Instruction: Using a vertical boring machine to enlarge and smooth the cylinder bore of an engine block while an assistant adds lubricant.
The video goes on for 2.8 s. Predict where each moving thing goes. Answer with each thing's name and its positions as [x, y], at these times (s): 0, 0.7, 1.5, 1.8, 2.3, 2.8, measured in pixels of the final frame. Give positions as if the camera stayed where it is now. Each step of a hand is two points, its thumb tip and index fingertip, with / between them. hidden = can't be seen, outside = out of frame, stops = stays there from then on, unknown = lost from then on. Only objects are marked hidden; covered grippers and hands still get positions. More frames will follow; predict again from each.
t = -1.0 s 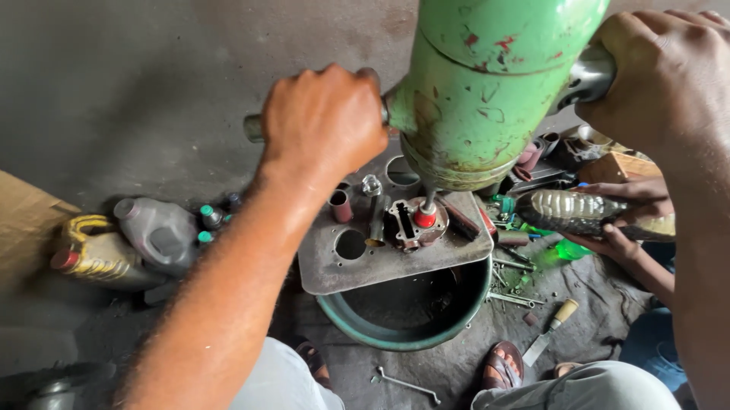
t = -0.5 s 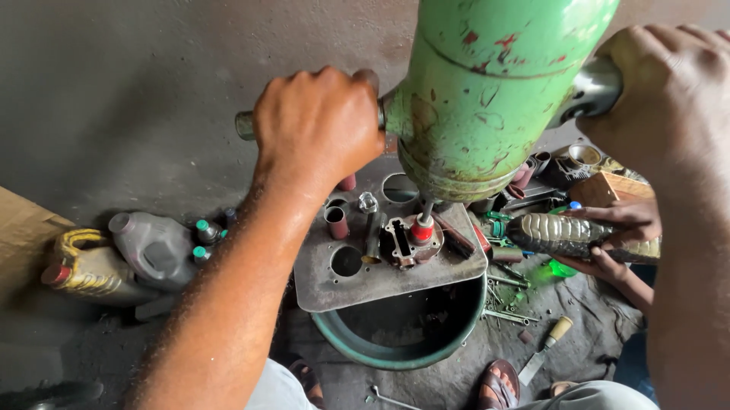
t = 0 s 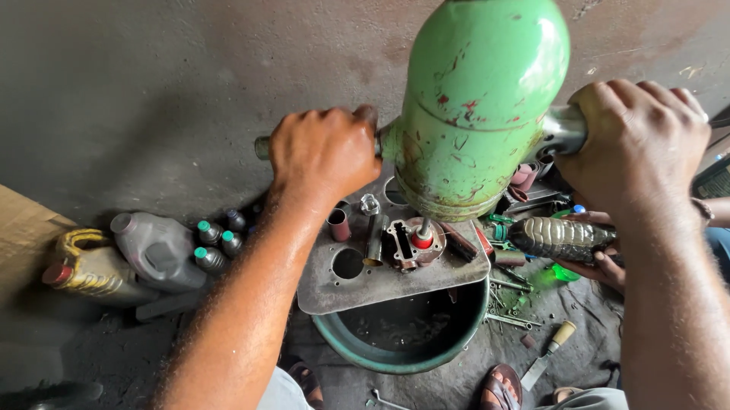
green boring machine with side handles: [473, 116] [485, 101] [487, 90] [488, 89] [485, 94] [475, 102]
left hand: [352, 145]/[354, 129] [351, 141]/[352, 151] [360, 135]/[353, 139] [363, 134]/[356, 135] [359, 113]/[357, 106] [378, 85]/[378, 78]
right hand: [580, 134]/[591, 116] [555, 113]/[585, 88] [535, 137]/[563, 58] [540, 137]/[570, 58] [548, 153]/[584, 85] [558, 214]/[620, 127]

